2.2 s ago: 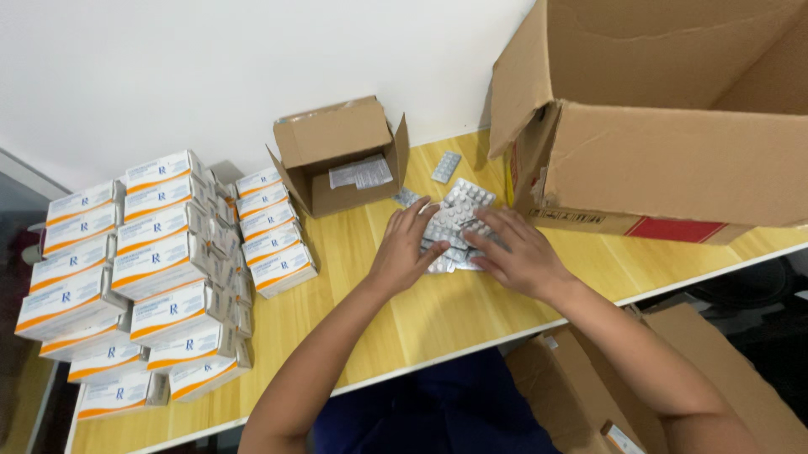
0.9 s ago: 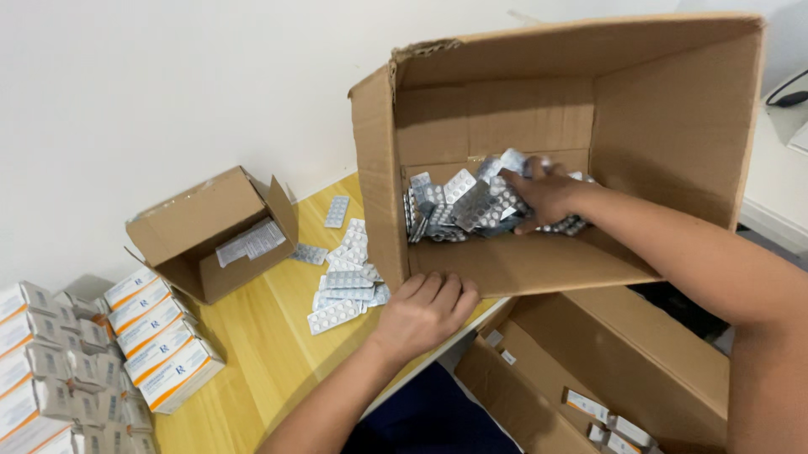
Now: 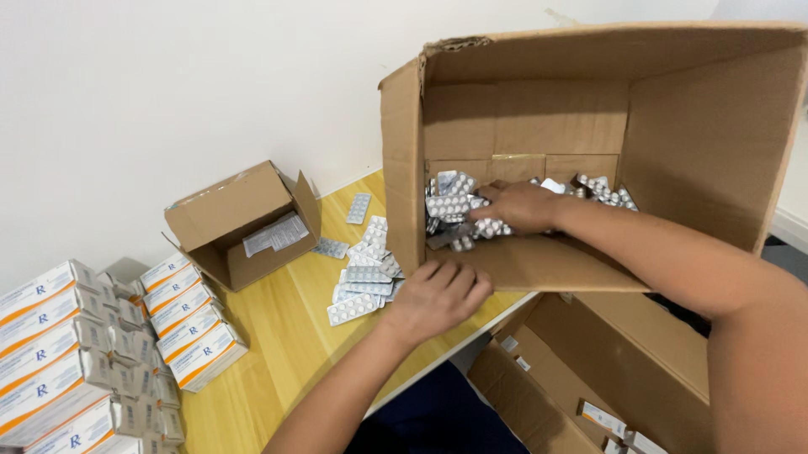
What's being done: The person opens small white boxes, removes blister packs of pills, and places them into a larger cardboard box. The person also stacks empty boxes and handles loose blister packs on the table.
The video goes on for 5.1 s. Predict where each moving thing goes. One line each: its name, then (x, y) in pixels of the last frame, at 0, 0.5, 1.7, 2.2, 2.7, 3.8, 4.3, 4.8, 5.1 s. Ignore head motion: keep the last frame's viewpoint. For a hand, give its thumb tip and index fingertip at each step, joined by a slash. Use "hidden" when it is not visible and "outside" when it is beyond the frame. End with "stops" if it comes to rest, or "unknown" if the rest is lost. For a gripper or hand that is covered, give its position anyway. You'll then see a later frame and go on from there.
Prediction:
large cardboard box with red print: (581, 164) (552, 128) (529, 208) stops
handful of silver blister packs: (486, 212) (497, 97) (367, 256) (374, 315) stops
small white and orange medicine box: hidden hidden hidden hidden hidden (770, 439) outside outside outside
left hand: (468, 285)/(473, 277) (467, 198)/(462, 184) (366, 275)/(345, 259) (586, 390)/(582, 348) (674, 402)/(667, 375) outside/(748, 411) outside outside outside/(776, 420)
right hand: (517, 225)/(472, 220) (520, 122)/(472, 92) (359, 274)/(354, 230) (589, 302)/(577, 267) (765, 357)/(767, 349) outside/(775, 453) outside outside outside

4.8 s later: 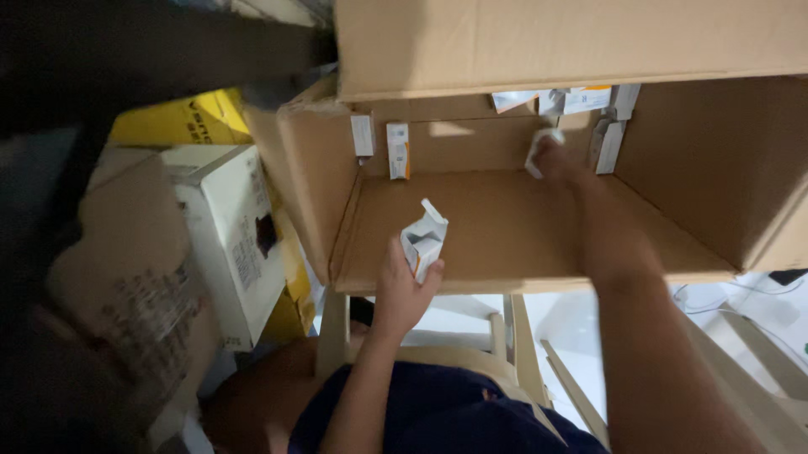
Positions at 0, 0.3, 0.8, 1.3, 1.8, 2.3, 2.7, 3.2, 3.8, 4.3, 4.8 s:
small white and orange medicine box: (423, 245) (385, 261) outside outside outside outside hidden hidden hidden hidden hidden
small white and orange medicine box: (544, 151) (467, 174) (192, 194) outside outside outside stops
left hand: (439, 261)/(409, 233) (396, 281)/(354, 246) outside outside outside unknown
right hand: (525, 150)/(532, 136) (469, 208)/(471, 179) (44, 390)/outside outside outside outside outside unknown

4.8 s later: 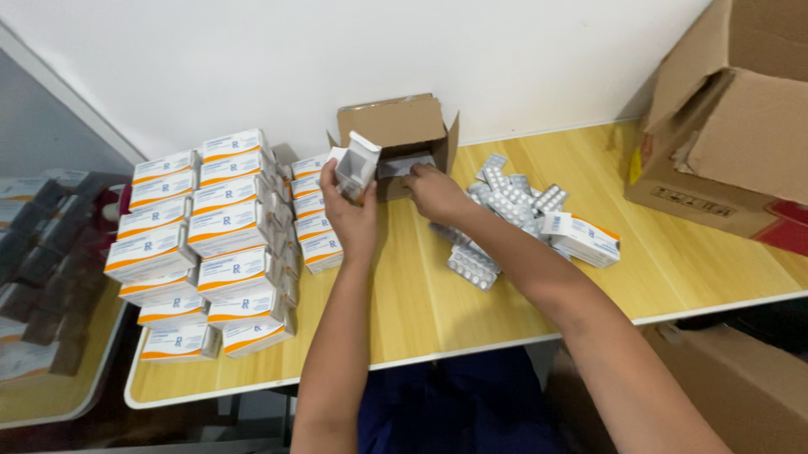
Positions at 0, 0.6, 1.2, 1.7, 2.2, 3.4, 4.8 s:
small white and orange medicine box: (355, 168) (341, 166) (340, 170) (381, 184) (393, 186) (425, 196) (386, 217)
folded paper leaflet: hidden (397, 176) (395, 177) (437, 186) (438, 205) hidden hidden
stack of silver blister packs: hidden hidden hidden hidden hidden (451, 227) (437, 212)
left hand: (373, 183)/(332, 160) (366, 184)/(325, 162) (368, 184)/(329, 158) (382, 203)/(371, 171) (395, 200)/(400, 186) (419, 222)/(410, 180) (453, 217)/(458, 213)
right hand: (414, 196)/(406, 186) (404, 159)/(395, 146) (405, 172)/(407, 165) (459, 182)/(458, 176) (457, 194)/(457, 191) (458, 250)/(461, 227) (451, 197)/(445, 194)

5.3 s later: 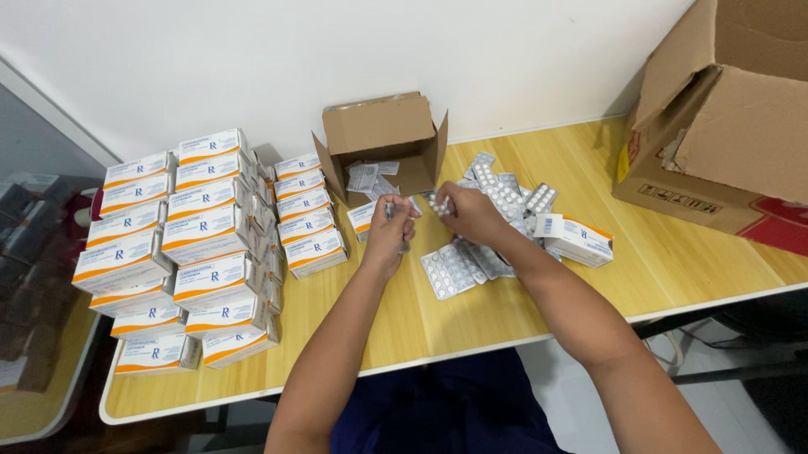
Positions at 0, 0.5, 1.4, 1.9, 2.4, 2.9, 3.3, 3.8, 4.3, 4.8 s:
stack of silver blister packs: (395, 222) (392, 213) (399, 214) (413, 212) (407, 230) (415, 223) (406, 224) (398, 226) (402, 225) (409, 230)
left hand: (408, 201)/(404, 201) (388, 201)/(394, 184) (418, 204)/(411, 198) (434, 219)/(422, 186) (417, 206)/(416, 200) (434, 221)/(427, 205) (420, 210)/(411, 189) (402, 194)/(398, 184) (402, 197)/(399, 188) (416, 197)/(416, 191)
right hand: (441, 219)/(440, 201) (445, 276)/(431, 238) (434, 244)/(428, 217) (439, 215)/(439, 202) (457, 230)/(455, 215) (433, 211)/(431, 199) (456, 287)/(438, 254) (439, 204)/(443, 187) (431, 200)/(430, 197) (419, 236)/(419, 179)

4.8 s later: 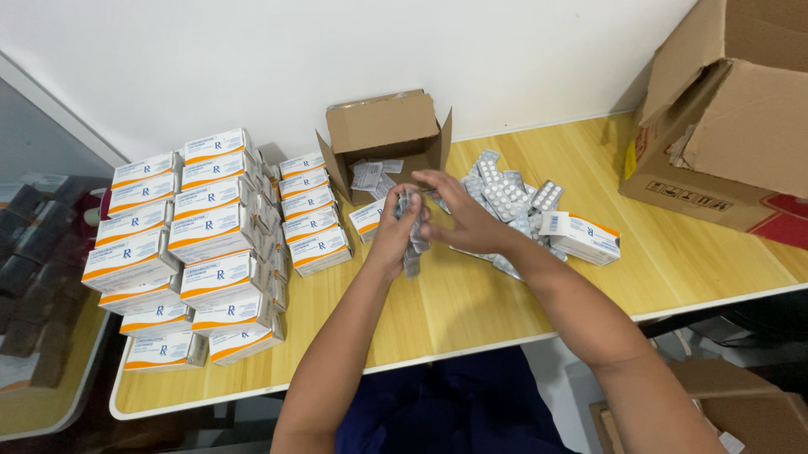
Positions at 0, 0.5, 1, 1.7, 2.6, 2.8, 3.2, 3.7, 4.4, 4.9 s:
stack of silver blister packs: (410, 230) (418, 243) (418, 239) (426, 229) (425, 228) (416, 222) (399, 213) stops
left hand: (417, 197)/(417, 191) (412, 199)/(422, 201) (407, 197)/(429, 204) (429, 214)/(437, 214) (428, 211)/(436, 212) (420, 204)/(423, 203) (400, 194)/(403, 195) (406, 198)/(403, 196) (402, 197)/(398, 197) (400, 196)/(407, 196)
right hand: (421, 236)/(420, 179) (420, 288)/(408, 195) (418, 273)/(406, 198) (420, 261)/(406, 190) (427, 260)/(407, 205) (431, 245)/(420, 183) (453, 207)/(457, 195) (450, 192)/(455, 195) (457, 256)/(447, 228) (432, 196)/(440, 192)

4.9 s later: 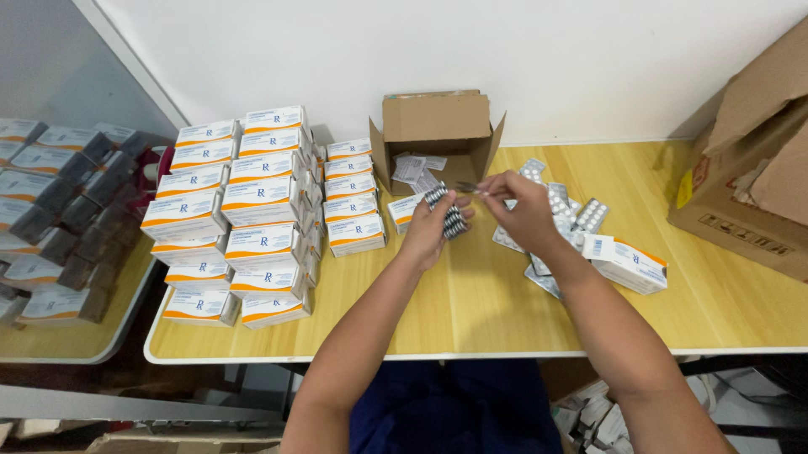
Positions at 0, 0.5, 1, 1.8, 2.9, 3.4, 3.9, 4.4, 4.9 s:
left hand: (449, 193)/(455, 194) (442, 188)/(453, 188) (469, 208)/(475, 203) (459, 199)/(454, 194) stops
right hand: (482, 197)/(491, 194) (467, 224)/(470, 211) (466, 262)/(454, 185) (473, 211)/(471, 202) (468, 215)/(469, 204) (470, 212)/(468, 203) (474, 207)/(473, 201) (466, 215)/(469, 204) (465, 218)/(468, 201)

